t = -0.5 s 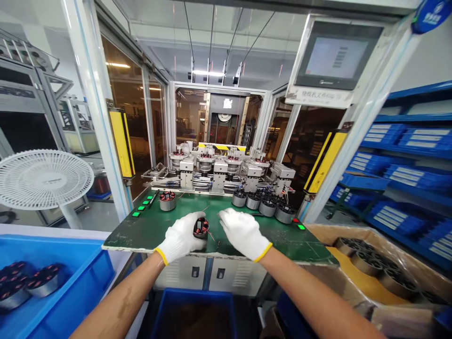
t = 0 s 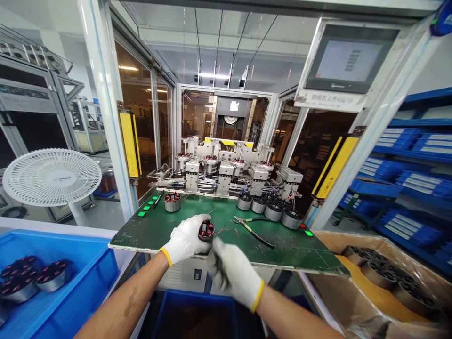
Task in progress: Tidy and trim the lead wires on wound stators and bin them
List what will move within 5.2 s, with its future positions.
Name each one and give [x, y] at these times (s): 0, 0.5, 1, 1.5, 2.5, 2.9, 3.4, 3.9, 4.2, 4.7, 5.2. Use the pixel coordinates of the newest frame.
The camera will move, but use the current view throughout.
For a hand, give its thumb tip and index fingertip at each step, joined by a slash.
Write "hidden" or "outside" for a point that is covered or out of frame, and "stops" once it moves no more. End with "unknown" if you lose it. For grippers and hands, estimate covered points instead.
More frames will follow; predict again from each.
left hand: [207, 244]/[209, 218] [206, 246]/[211, 220] [202, 250]/[214, 225] [204, 246]/[215, 213] [204, 242]/[214, 225] [198, 242]/[210, 226] unknown

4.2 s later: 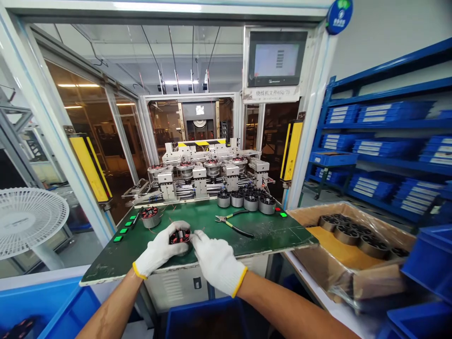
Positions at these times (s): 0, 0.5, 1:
right hand: [205, 252]/[195, 238] [188, 263]/[191, 267] [204, 223]/[197, 223]

